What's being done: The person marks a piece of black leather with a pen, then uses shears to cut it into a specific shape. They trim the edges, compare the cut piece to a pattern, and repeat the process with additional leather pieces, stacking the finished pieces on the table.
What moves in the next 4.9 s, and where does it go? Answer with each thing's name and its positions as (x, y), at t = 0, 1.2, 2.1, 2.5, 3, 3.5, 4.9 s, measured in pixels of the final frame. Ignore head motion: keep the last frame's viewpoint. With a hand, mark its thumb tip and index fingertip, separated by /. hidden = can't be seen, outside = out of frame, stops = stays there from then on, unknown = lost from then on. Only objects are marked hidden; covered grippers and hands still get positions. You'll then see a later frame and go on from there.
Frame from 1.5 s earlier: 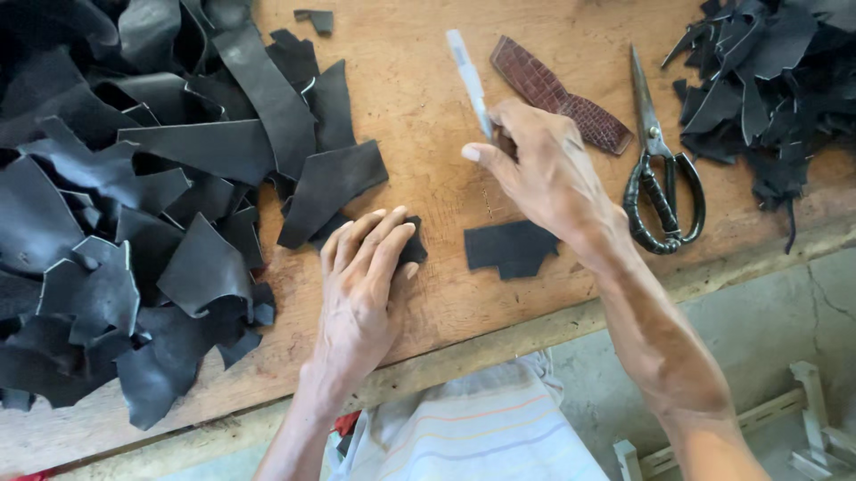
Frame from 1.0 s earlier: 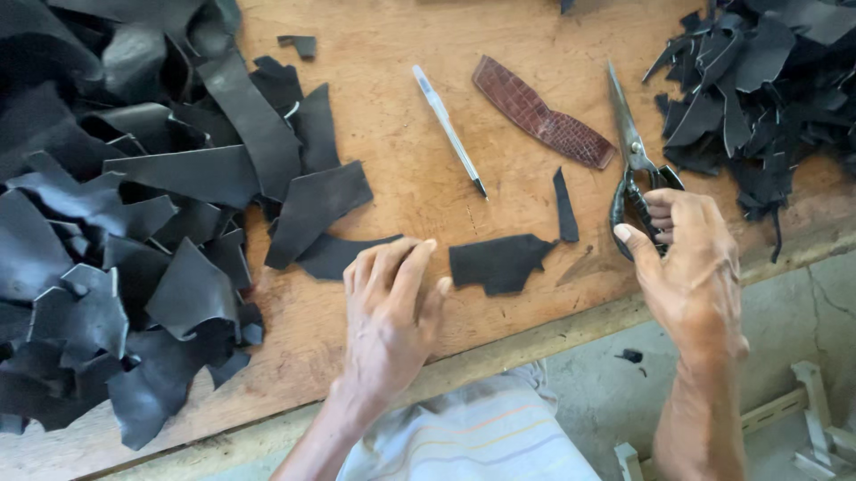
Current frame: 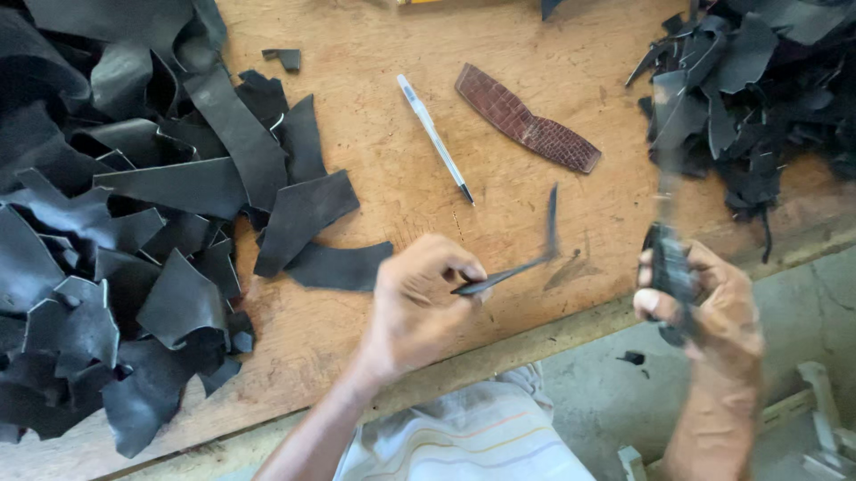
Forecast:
black-handled shears: (666, 234) (541, 334) stops
small black leather piece: (498, 277) (484, 273) (483, 267) (484, 266) stops
left hand: (478, 294)/(472, 279) (500, 266)/(508, 253) (502, 264)/(509, 256) (502, 263)/(512, 252) (499, 261)/(506, 250) (498, 260)/(508, 249) (490, 278)/(502, 261)
right hand: (651, 301)/(655, 265) (519, 385)/(532, 362) (514, 383)/(526, 365) (512, 382)/(528, 365) (508, 377)/(524, 361) (522, 379)/(532, 367) (524, 378)/(535, 367)

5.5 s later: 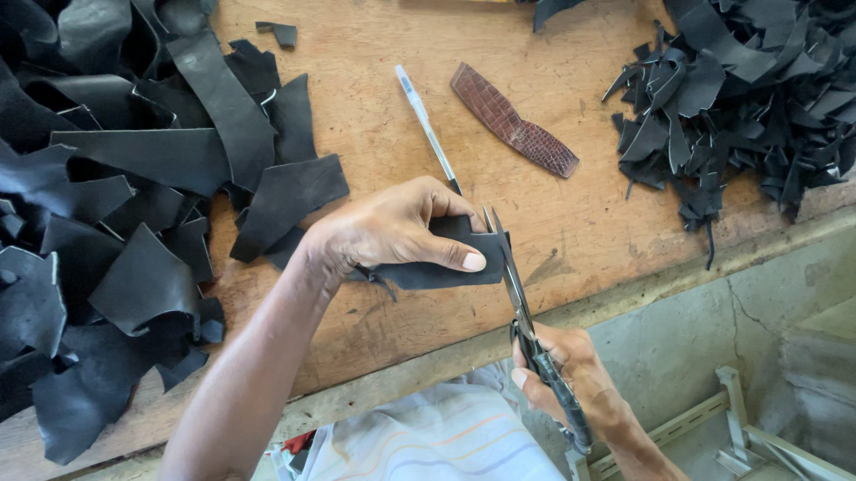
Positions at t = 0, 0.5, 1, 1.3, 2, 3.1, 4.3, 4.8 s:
black-handled shears: (524, 326) (521, 327) (576, 246) (576, 191) (569, 184) stops
small black leather piece: (448, 262) (447, 262) (482, 261) (475, 277) (449, 264) (427, 261) stops
curved black leather piece: (284, 250) (284, 250) (284, 250) (284, 250) (331, 253) (334, 262) stops
left hand: (481, 268)/(478, 260) (476, 275)/(475, 259) (494, 258)/(495, 241) (473, 282)/(466, 255) (366, 307)/(370, 277) (362, 316)/(374, 274) stops
right hand: (519, 374)/(527, 372) (520, 376)/(529, 376) (549, 300)/(584, 286) (570, 243)/(598, 215) (446, 305)/(432, 250) (425, 301)/(406, 261) stops

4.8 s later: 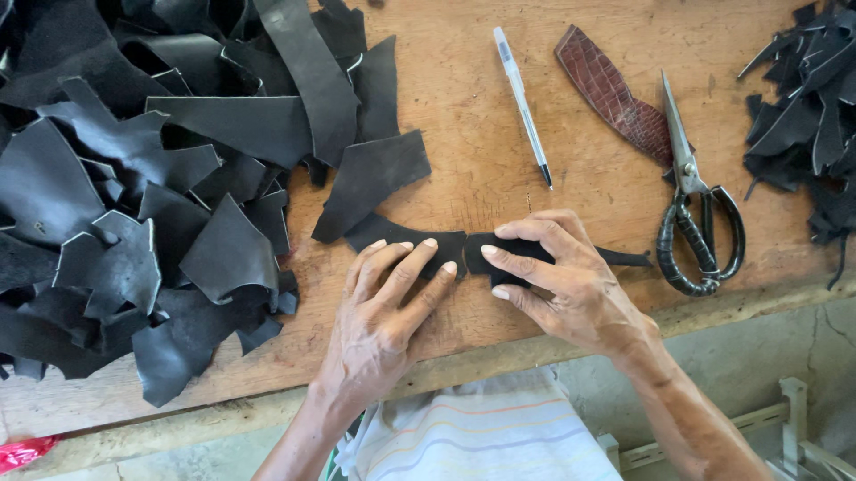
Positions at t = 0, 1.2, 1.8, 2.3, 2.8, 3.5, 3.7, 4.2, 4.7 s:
left hand: (432, 312)/(449, 269) (431, 318)/(451, 277) (432, 317)/(452, 271) (435, 315)/(452, 267) (434, 314)/(450, 265) (415, 297)/(461, 258) (411, 276)/(460, 262) (466, 374)/(484, 336) (475, 375)/(480, 345)
right hand: (498, 299)/(488, 253) (498, 298)/(488, 250) (496, 298)/(487, 251) (496, 297)/(486, 252) (493, 299)/(485, 256) (684, 235)/(681, 239) (660, 257)/(652, 254) (593, 283)/(571, 281) (509, 340)/(503, 339)

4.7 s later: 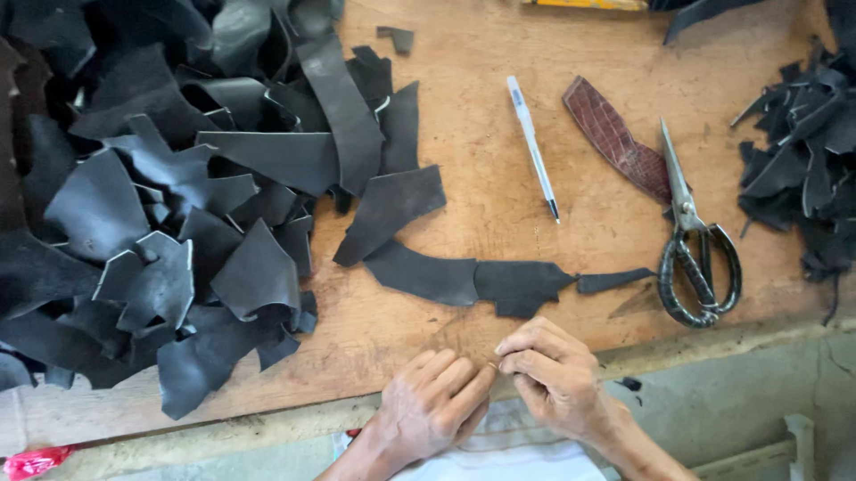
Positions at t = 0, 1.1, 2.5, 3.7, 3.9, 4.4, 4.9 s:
black-handled shears: (687, 223) (698, 362) (607, 375) (630, 395) (626, 391) (612, 379) (663, 341)
small black leather piece: (520, 286) (536, 289) (588, 280) (584, 317) (585, 312) (589, 302) (560, 249)
left hand: (483, 399)/(489, 370) (522, 304)/(525, 274) (587, 282)/(588, 253) (603, 324)/(599, 327) (607, 319)/(606, 319) (597, 323)/(594, 295) (570, 259)/(576, 246)
right hand: (516, 366)/(511, 365) (649, 404)/(638, 393) (571, 406)/(578, 406) (589, 433)/(590, 409) (585, 429)/(589, 402) (581, 404)/(592, 416) (632, 388)/(633, 361)

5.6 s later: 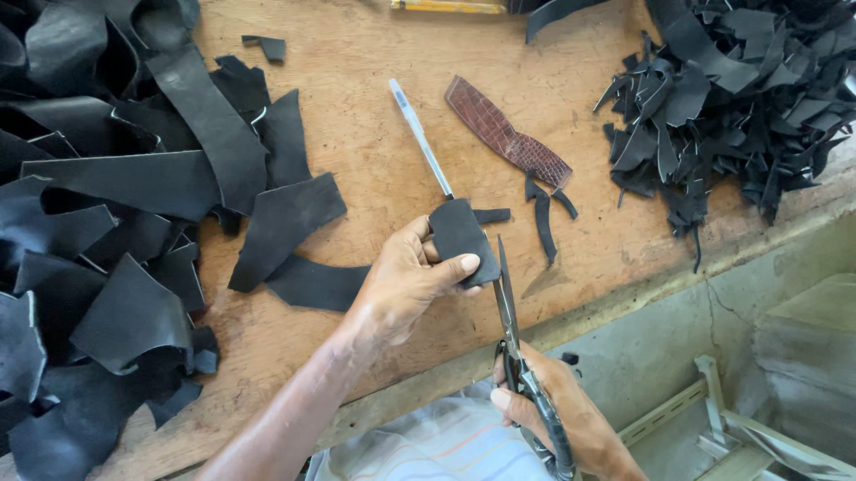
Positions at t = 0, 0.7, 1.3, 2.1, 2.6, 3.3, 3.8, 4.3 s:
small black leather piece: (464, 242) (460, 240) (458, 242) (459, 242) (464, 238) (471, 245) (470, 245) (479, 257)
left hand: (474, 259)/(469, 227) (471, 257)/(465, 228) (472, 260)/(465, 230) (470, 257)/(464, 233) (472, 257)/(439, 203) (481, 273)/(473, 222) (479, 272)/(470, 221) (491, 286)/(483, 234)
right hand: (491, 394)/(497, 380) (493, 397)/(499, 388) (489, 388)/(504, 389) (492, 384)/(505, 395) (491, 385)/(503, 397) (489, 377)/(497, 387) (489, 379)/(501, 390) (493, 377)/(500, 380)

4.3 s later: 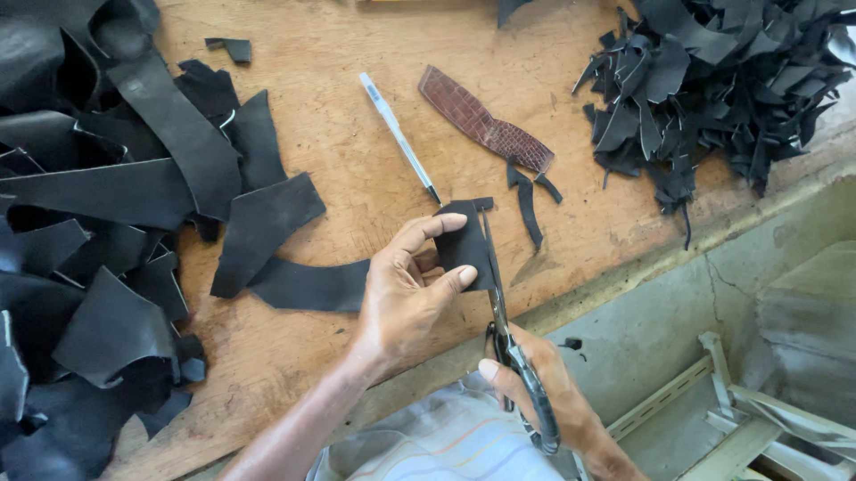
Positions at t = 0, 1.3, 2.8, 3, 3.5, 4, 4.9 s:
black-handled shears: (502, 329) (500, 329) (506, 330) (507, 327) (555, 259) (443, 253) (464, 249)
small black leather piece: (464, 246) (461, 254) (469, 271) (469, 270) (469, 297) (435, 294) (435, 294)
curved black leather piece: (310, 285) (310, 285) (310, 285) (310, 285) (310, 285) (310, 285) (257, 261)
left hand: (474, 273)/(464, 222) (469, 283)/(461, 230) (475, 301)/(470, 244) (476, 300)/(473, 243) (471, 339)/(465, 278) (355, 326)/(324, 286) (341, 276)/(300, 242)
right hand: (484, 365)/(492, 367) (482, 363)/(494, 372) (491, 358)/(498, 368) (495, 359)/(500, 368) (506, 310)/(516, 293) (460, 285)/(458, 264) (464, 293)/(484, 268)

